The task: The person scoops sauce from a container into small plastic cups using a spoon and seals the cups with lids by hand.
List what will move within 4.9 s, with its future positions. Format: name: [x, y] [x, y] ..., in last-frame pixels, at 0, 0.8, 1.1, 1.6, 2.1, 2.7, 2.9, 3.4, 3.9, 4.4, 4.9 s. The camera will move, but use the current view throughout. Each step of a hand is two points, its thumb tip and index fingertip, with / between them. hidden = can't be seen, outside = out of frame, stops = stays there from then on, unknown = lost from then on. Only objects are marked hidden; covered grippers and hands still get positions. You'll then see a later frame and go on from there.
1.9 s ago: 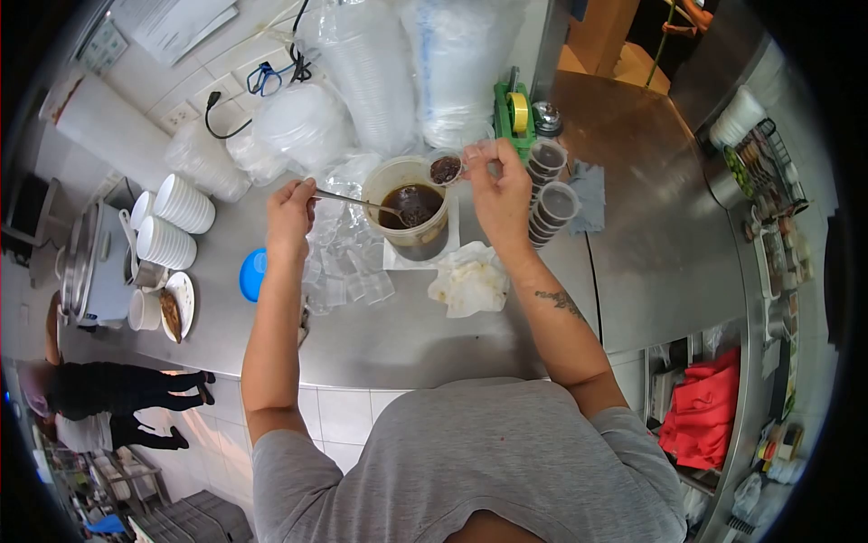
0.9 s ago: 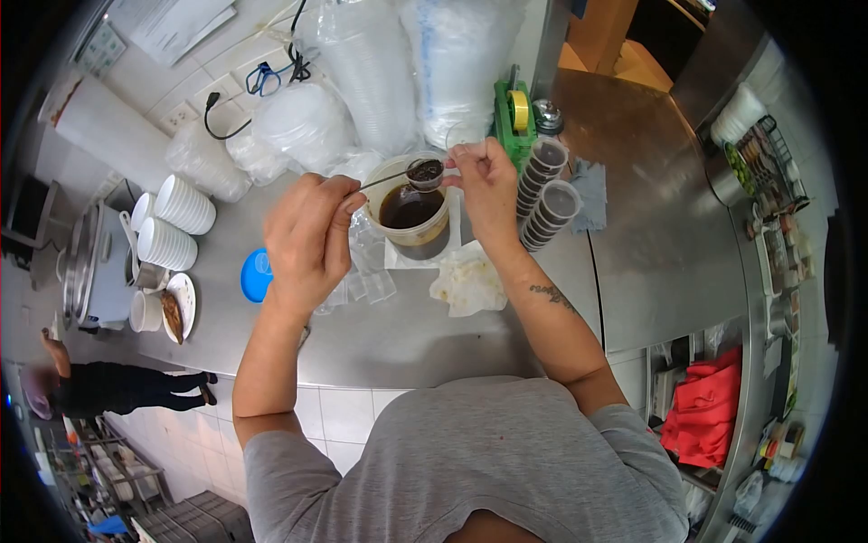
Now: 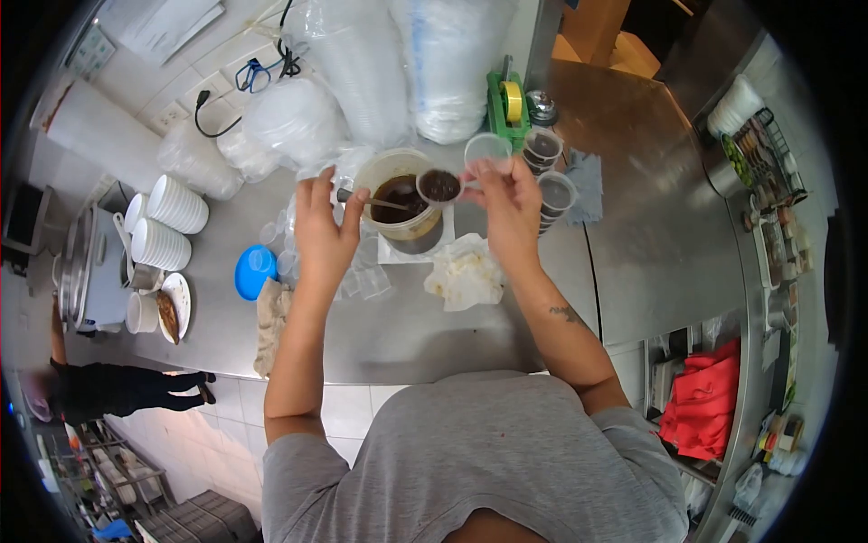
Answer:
long metal spoon: [374, 202] [386, 196] [398, 185] [363, 206] [357, 207] [378, 228] [374, 231] [337, 192] [372, 202] stops
small clear cup with hinged lid: [439, 186] [462, 274] [461, 258] [449, 244] [439, 247] [442, 257] [441, 261] [449, 256] [489, 305] [486, 311] [483, 310]
left hand: [364, 192]/[341, 175] [372, 185]/[358, 179] [387, 173]/[390, 169] [341, 183]/[342, 187] [285, 174]/[297, 185] [332, 188]/[343, 199] [316, 199]/[327, 209] [265, 190]/[276, 193] [358, 206]/[348, 195] [485, 330]/[477, 295] [480, 306]/[464, 299]
right hand: [482, 163]/[481, 170] [489, 251]/[492, 259] [490, 235]/[493, 242] [479, 219]/[484, 230] [468, 218]/[471, 227] [468, 229]/[472, 237] [470, 232]/[472, 240] [484, 228]/[484, 236] [512, 289]/[515, 297] [508, 295]/[508, 297] [491, 302]/[493, 296]

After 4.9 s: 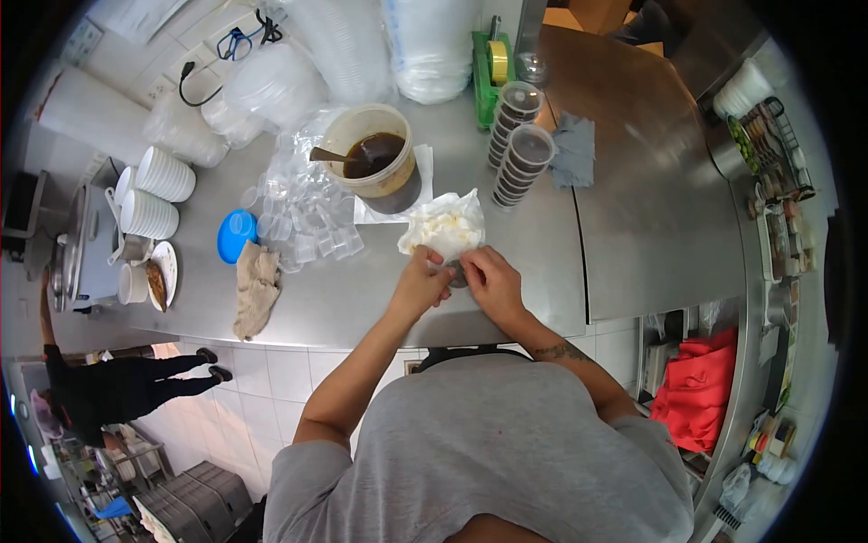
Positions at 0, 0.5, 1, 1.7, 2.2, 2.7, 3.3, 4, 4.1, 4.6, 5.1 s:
long metal spoon: [339, 159] [339, 159] [339, 159] [339, 159] [339, 159] [354, 142] [324, 153] [315, 132] [316, 135] [310, 148] [323, 156]
small clear cup with hinged lid: [457, 273] [454, 275] [515, 263] [514, 247] stops
small clear cup with hinged lid: hidden hidden hidden [339, 247] [364, 261] [423, 218] [428, 142] [378, 125] [380, 125] [394, 124] [402, 122]
left hand: [456, 269]/[440, 261] [458, 281]/[443, 266] [382, 248]/[366, 240] [342, 251]/[338, 258] [311, 211]/[297, 198] [339, 133]/[341, 128] [270, 140]/[283, 145] [280, 149]/[285, 140] [283, 154]/[286, 143] [272, 139]/[283, 140] [268, 144]/[279, 151]
right hand: [467, 264]/[468, 259] [463, 269]/[466, 270] [528, 249]/[529, 248] [365, 246]/[359, 231] [369, 233]/[382, 233] [450, 202]/[452, 204] [457, 124]/[472, 133] [420, 95]/[425, 109] [426, 98]/[430, 108] [432, 102]/[441, 117] [443, 105]/[446, 112]

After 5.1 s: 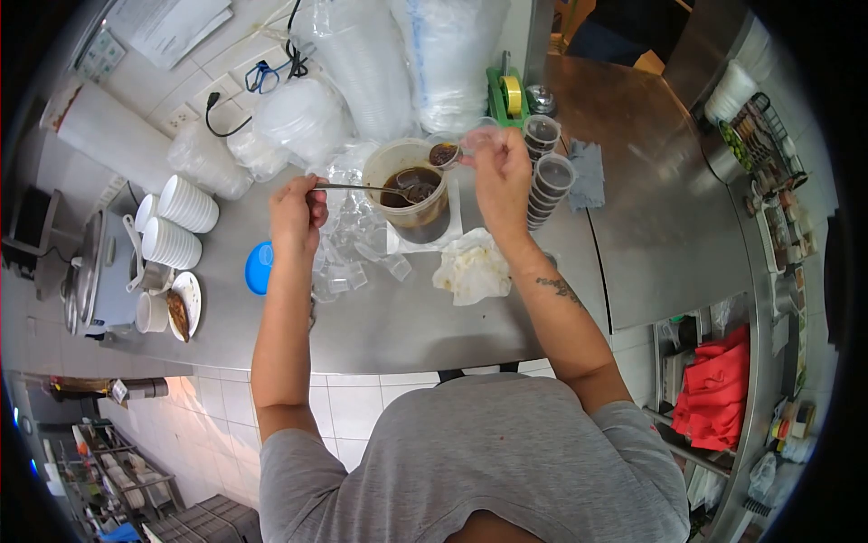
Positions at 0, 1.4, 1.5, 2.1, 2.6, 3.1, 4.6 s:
long metal spoon: [364, 187] [395, 192] [384, 195] [334, 152] [351, 146] [374, 184] [386, 195]
small clear cup with hinged lid: [443, 155] [440, 156] [441, 157] [427, 158] [425, 160] [470, 267] [467, 278]
left hand: [311, 173]/[322, 181] [383, 186]/[389, 189] [359, 178]/[368, 185] [259, 156]/[276, 155] [281, 151]/[295, 150] [338, 177]/[345, 180] [467, 280]/[454, 272]
right hand: [480, 138]/[483, 145] [482, 140]/[484, 148] [481, 140]/[484, 149] [468, 136]/[469, 145] [472, 139]/[473, 146] [514, 252]/[516, 262] [476, 283]/[473, 272]

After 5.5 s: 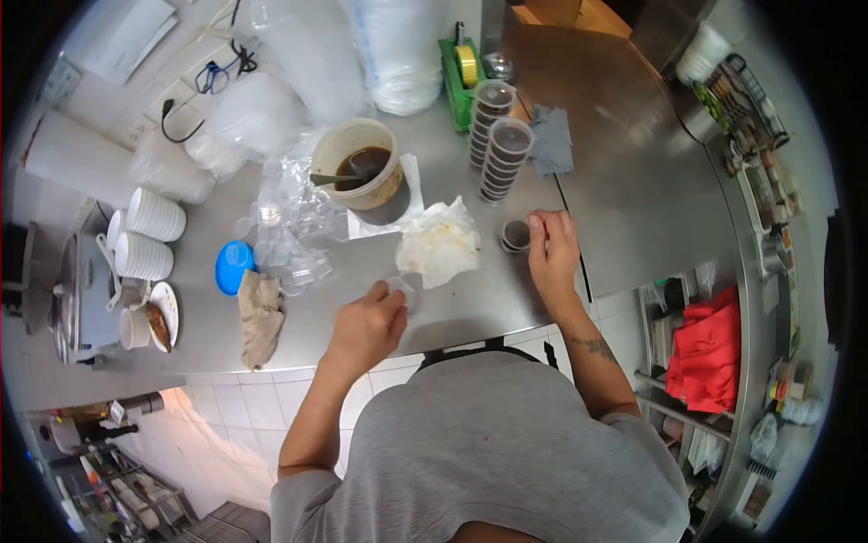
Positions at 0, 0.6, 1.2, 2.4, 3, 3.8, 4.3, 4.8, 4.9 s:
long metal spoon: [339, 179] [340, 177] [358, 160] [315, 140] [303, 142] [312, 175] [300, 120] [298, 132] [299, 136]
small clear cup with hinged lid: [399, 292] [405, 236] [412, 202] [358, 143] [368, 140] [393, 127] [365, 139] stops
left hand: [401, 312]/[397, 308] [330, 182]/[315, 176] [352, 153]/[347, 151] [280, 144]/[278, 144] [243, 149]/[261, 151] [254, 163]/[262, 177] [235, 104]/[240, 117] [244, 131]/[249, 138] [227, 132]/[243, 138]
right hand: [529, 218]/[531, 215] [432, 217]/[437, 218] [439, 189]/[452, 191] [392, 112]/[396, 116] [409, 111]/[406, 117] [427, 109]/[424, 107] [404, 111]/[400, 114] [416, 115]/[413, 118] [416, 117]/[413, 120]

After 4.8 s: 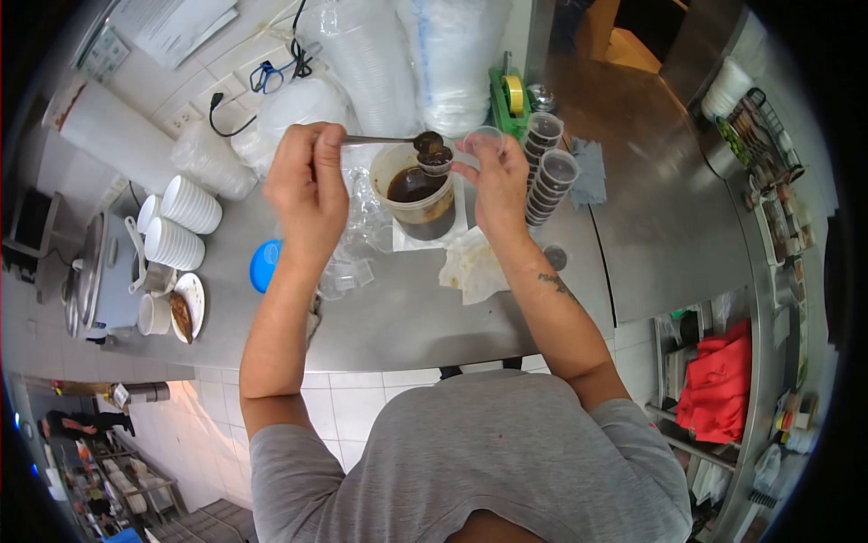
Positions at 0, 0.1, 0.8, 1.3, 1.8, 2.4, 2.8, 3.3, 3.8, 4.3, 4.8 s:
long metal spoon: [376, 140] [374, 143] [392, 191] [391, 182] [391, 182] [391, 182] [391, 182] [391, 182] [391, 182] [424, 171] [395, 178]
small clear cup with hinged lid: [435, 160] [432, 161] [512, 307] [514, 311] [505, 306] [501, 303] [520, 301] [566, 258] stops
small clear cup with hinged lid: hidden hidden hidden hidden hidden hidden hidden [365, 267] [469, 253] [469, 231] [469, 243]
left hand: [334, 129]/[335, 136] [313, 127]/[324, 136] [384, 193]/[374, 188] [502, 328]/[496, 296] [502, 308]/[485, 300] [500, 311]/[485, 293] [429, 279]/[419, 273] [370, 262]/[376, 269] [462, 294]/[462, 285] [422, 156]/[415, 157] [391, 158]/[384, 158]
right hand: [480, 139]/[476, 141] [480, 140]/[476, 143] [534, 290]/[535, 300] [522, 292]/[523, 296] [508, 301]/[511, 297] [507, 292]/[508, 290] [528, 286]/[526, 283] [580, 238]/[576, 238] [487, 243]/[478, 243] [492, 234]/[497, 234] [489, 232]/[506, 240]

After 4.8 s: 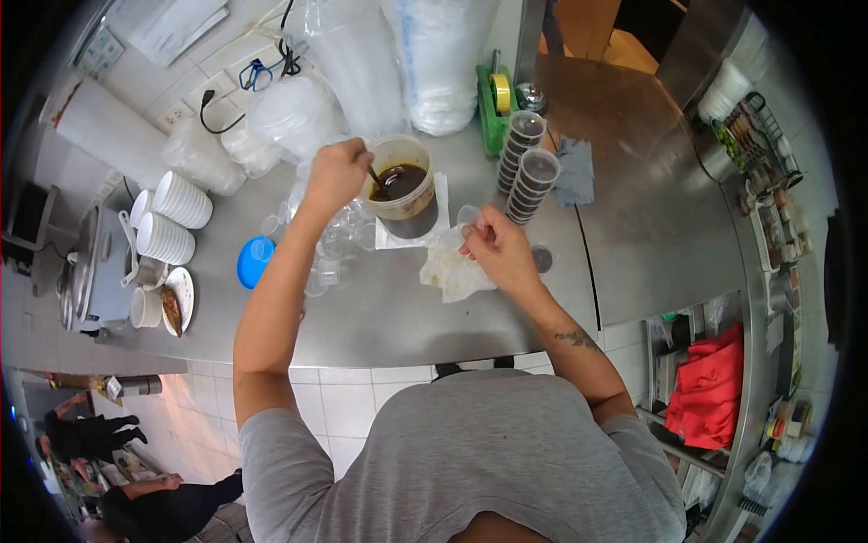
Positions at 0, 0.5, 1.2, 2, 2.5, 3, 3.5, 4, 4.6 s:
long metal spoon: [374, 176] [381, 176] [391, 182] [366, 179] [364, 175] [353, 180] [316, 158] [360, 155] [355, 162]
small clear cup with hinged lid: [445, 242] [442, 248] [439, 254] [445, 252] [441, 249] [448, 191] [414, 151] [410, 153] [420, 153]
left hand: [370, 156]/[363, 156] [384, 167]/[375, 165] [383, 180]/[382, 177] [352, 157]/[351, 166] [355, 165]/[350, 165] [317, 164]/[321, 178] [257, 156]/[260, 169] [343, 162]/[341, 155] [321, 157]/[323, 161]
right hand: [466, 231]/[483, 239] [451, 250]/[470, 253] [455, 252]/[470, 260] [464, 254]/[478, 262] [468, 239]/[482, 247] [473, 185]/[480, 187] [430, 132]/[442, 136] [449, 129]/[450, 139] [460, 135]/[461, 142]

